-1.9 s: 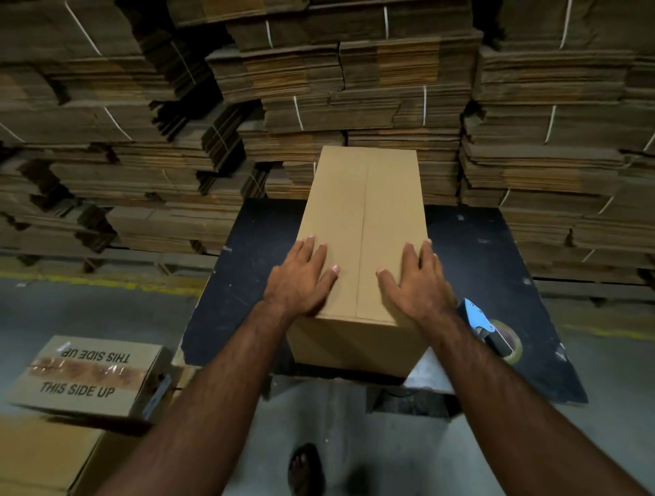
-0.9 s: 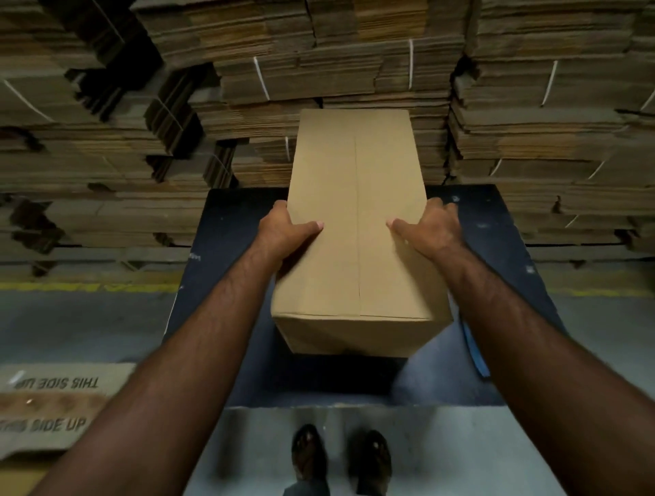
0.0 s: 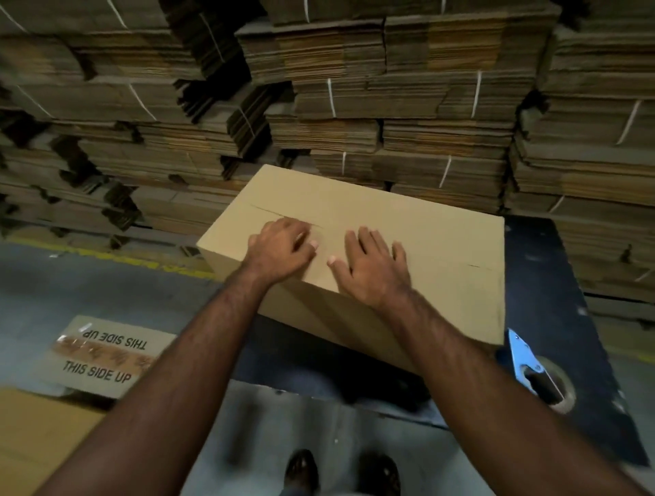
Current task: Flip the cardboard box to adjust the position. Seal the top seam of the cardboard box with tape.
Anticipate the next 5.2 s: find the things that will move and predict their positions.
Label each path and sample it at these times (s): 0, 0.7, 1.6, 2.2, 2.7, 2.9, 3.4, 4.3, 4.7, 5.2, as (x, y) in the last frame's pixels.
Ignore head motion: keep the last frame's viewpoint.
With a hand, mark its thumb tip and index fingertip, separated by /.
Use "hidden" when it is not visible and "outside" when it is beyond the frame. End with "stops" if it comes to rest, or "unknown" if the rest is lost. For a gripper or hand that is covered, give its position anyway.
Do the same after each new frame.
plain brown cardboard box: (366, 268) (375, 269) (382, 281) stops
blue tape dispenser with clear tape roll: (538, 374) (538, 374) (538, 374) (550, 375) outside (538, 193) (339, 253) (314, 258) (325, 255) (342, 252)
left hand: (314, 241)/(308, 228) (324, 246)/(328, 224) (320, 243)/(298, 219) (308, 251)/(290, 228) (321, 255)/(301, 229) (327, 251)/(304, 220) (283, 183)/(305, 205) (292, 190)/(281, 234) (306, 197)/(303, 228) (314, 189)/(311, 208)
right hand: (334, 256)/(350, 231) (352, 253)/(370, 229) unknown

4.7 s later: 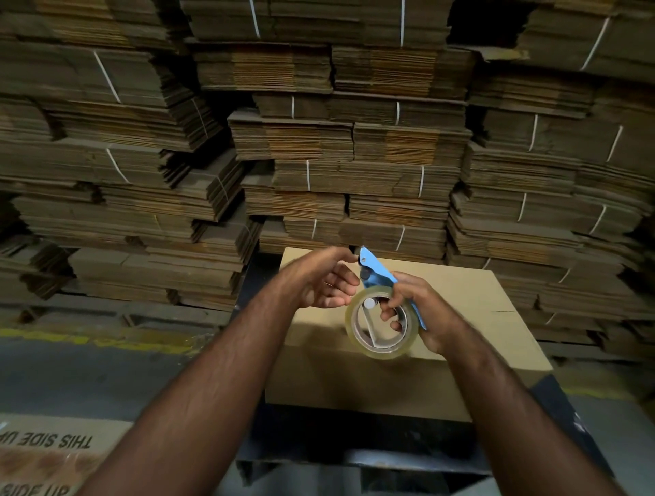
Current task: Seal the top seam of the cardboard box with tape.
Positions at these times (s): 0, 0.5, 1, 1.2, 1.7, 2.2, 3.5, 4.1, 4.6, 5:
blue tape dispenser with clear tape roll: (383, 308) (398, 305) (440, 278) (436, 275) (377, 283) (343, 280) (323, 276) (323, 281) (325, 280) (333, 278)
left hand: (354, 261)/(356, 287) (363, 254)/(363, 270) (351, 227)/(342, 242) (345, 245)/(337, 261) (292, 261)/(276, 283) (235, 265)/(225, 283) (261, 273)/(255, 274) (262, 285)/(251, 289) (278, 297)/(272, 280) (298, 297)/(287, 267)
right hand: (388, 306)/(372, 293) (403, 303)/(386, 287) (430, 296)/(426, 257) (429, 294)/(419, 251) (371, 298)/(360, 260) (338, 291)/(324, 263) (319, 285)/(310, 259) (319, 290)/(311, 267) (321, 291)/(312, 261) (332, 290)/(322, 260)

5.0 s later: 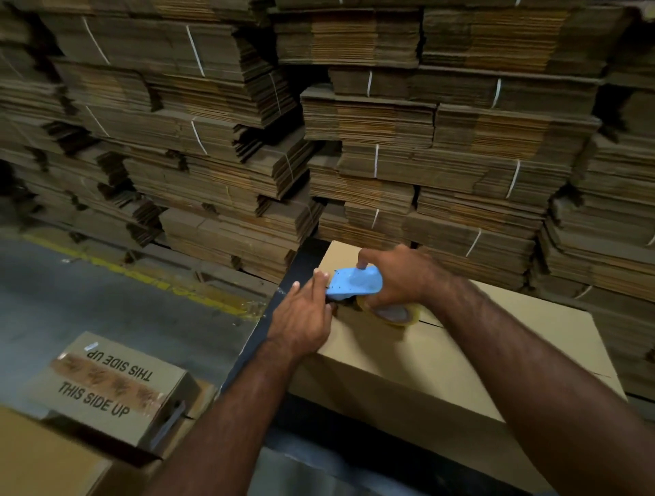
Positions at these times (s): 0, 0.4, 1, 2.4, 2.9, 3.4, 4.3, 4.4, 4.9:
blue tape dispenser with clear tape roll: (369, 291) (418, 313) (416, 305) (415, 305) (450, 310) (540, 339) (541, 348) stops
left hand: (330, 302)/(324, 267) (346, 310)/(336, 278) (353, 291)/(332, 263) (353, 291)/(342, 264) (355, 289)/(335, 263) (358, 293)/(336, 264) (392, 299)/(365, 269) (403, 309)/(375, 277) (433, 314)/(397, 280)
right hand: (367, 305)/(362, 267) (414, 320)/(402, 288) (411, 309)/(403, 277) (399, 315)/(391, 276) (450, 317)/(426, 282) (536, 343)/(505, 303) (531, 355)/(503, 315) stops

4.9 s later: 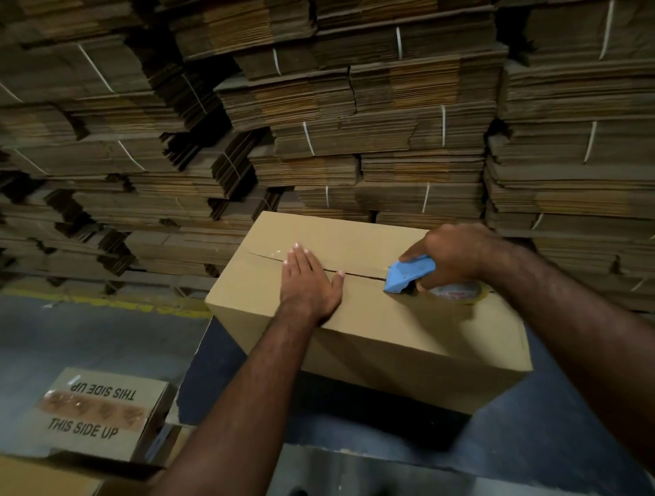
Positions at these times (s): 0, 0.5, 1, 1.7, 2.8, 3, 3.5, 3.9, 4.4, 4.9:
plain brown cardboard box: (370, 307) (370, 307) (370, 307) (370, 307) (370, 307) (370, 307) (370, 307) (370, 307) (370, 307) (336, 300)
blue tape dispenser with clear tape roll: (428, 279) (429, 278) (433, 280) (437, 278) (515, 280) (557, 292) (574, 296) (571, 295) (569, 296) (531, 305)
left hand: (341, 272)/(306, 248) (378, 285)/(370, 255) (380, 302)/(384, 269) (343, 282)/(334, 256) (325, 260)/(256, 240) (327, 261)/(258, 240) (325, 262)/(260, 241) (404, 286)/(371, 250) (468, 316)/(426, 269) (431, 305)/(383, 259)
right hand: (416, 287)/(397, 255) (416, 288)/(398, 255) (419, 288)/(399, 256) (422, 285)/(403, 253) (499, 283)/(470, 248) (540, 294)/(508, 257) (563, 301)/(533, 260) (560, 303)/(533, 264) (556, 302)/(533, 261) (511, 310)/(497, 270)

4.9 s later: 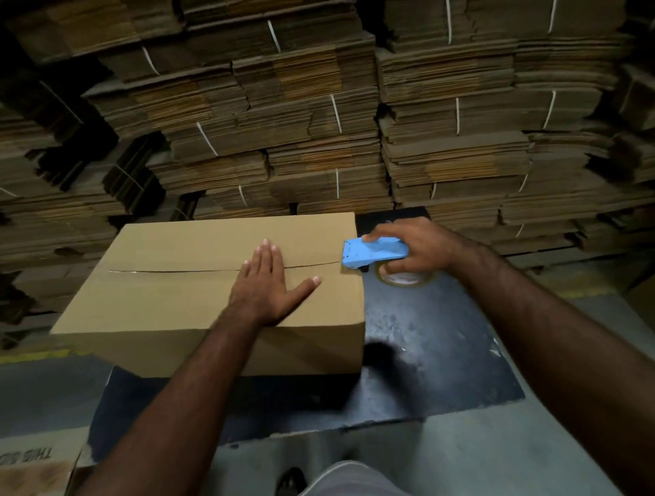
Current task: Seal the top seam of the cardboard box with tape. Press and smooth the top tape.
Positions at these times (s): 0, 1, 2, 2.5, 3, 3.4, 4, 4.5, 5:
plain brown cardboard box: (225, 292) (220, 289) (244, 268) (238, 269) (238, 269) (238, 269) (218, 260) (206, 255) (215, 263)
blue tape dispenser with clear tape roll: (386, 259) (374, 260) (399, 277) (397, 305) (423, 347) stops
left hand: (315, 278)/(273, 245) (346, 285)/(322, 244) (353, 291)/(359, 257) (355, 289)/(357, 259) (356, 290)/(367, 259) (337, 281)/(333, 254) (319, 278)/(306, 241) (315, 276)/(306, 247) (178, 227)/(154, 209)
right hand: (382, 267)/(368, 235) (368, 270)/(356, 237) (389, 281)/(376, 250) (391, 320)/(395, 289) (403, 378)/(404, 344) (348, 264)/(357, 253) (327, 245)/(353, 251) (344, 247)/(358, 247) (272, 239)/(297, 217)

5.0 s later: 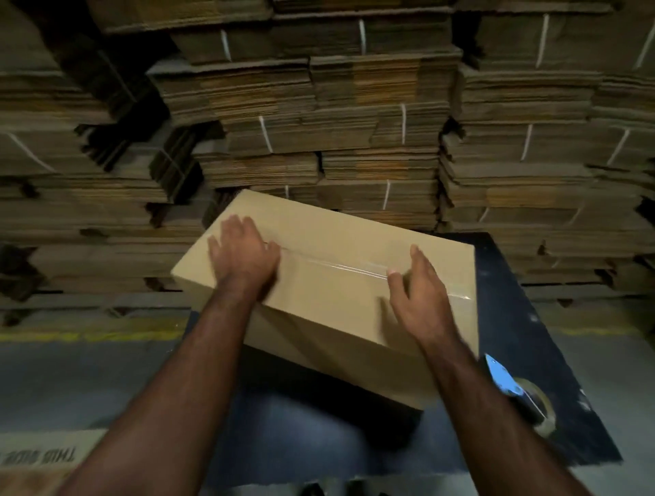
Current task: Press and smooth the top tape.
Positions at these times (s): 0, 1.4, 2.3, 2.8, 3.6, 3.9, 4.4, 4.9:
plain brown cardboard box: (336, 292) (354, 317) (352, 308) (390, 291) (393, 319) (391, 335) (390, 320) (393, 310)
left hand: (273, 241)/(244, 218) (204, 281)/(204, 266) (370, 356)/(312, 336) (347, 275)/(320, 261) (346, 363)/(314, 331) (367, 420)/(328, 367) (362, 400)/(321, 348) (356, 385)/(314, 343)
right hand: (394, 270)/(417, 246) (207, 291)/(213, 262) (419, 256)/(444, 229) (440, 283)/(460, 261) (441, 360)/(470, 313) (442, 412)/(465, 353) (503, 381)/(525, 356) (498, 396)/(512, 371)

